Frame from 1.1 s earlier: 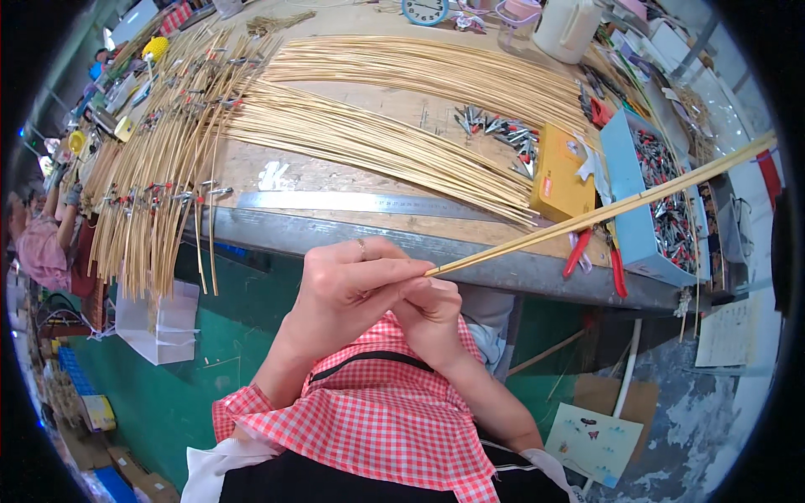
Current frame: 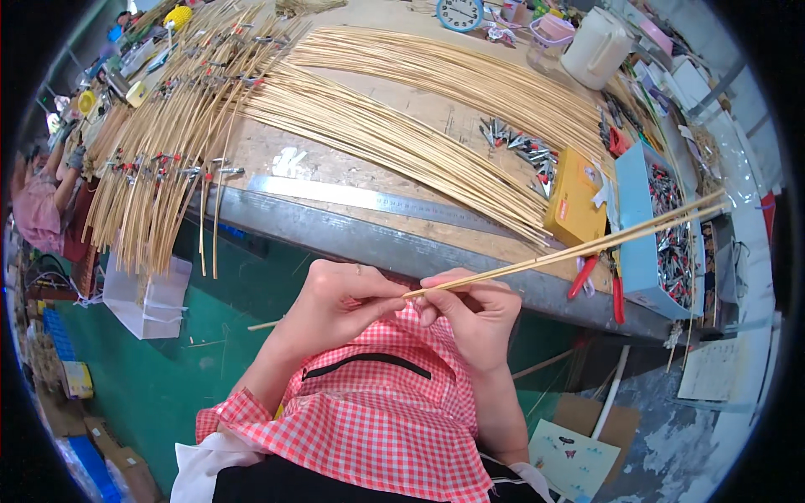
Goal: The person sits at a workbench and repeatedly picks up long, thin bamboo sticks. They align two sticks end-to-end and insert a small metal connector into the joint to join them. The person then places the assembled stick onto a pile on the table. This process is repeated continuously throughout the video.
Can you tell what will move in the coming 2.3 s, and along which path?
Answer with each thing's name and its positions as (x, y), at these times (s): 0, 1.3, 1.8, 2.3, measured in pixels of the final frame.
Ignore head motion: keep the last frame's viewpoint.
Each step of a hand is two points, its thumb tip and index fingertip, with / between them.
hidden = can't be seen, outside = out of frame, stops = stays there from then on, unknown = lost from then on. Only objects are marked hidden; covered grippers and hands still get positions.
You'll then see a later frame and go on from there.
pair of long bamboo sticks: (497, 273) (434, 182) (426, 195) (441, 208)
left hand: (400, 307)/(406, 293) (338, 259)/(344, 266) (350, 253)/(356, 258) (368, 263)/(372, 263)
right hand: (429, 291)/(424, 283) (528, 141)/(531, 142) (401, 271)/(386, 258) (397, 273)/(386, 258)

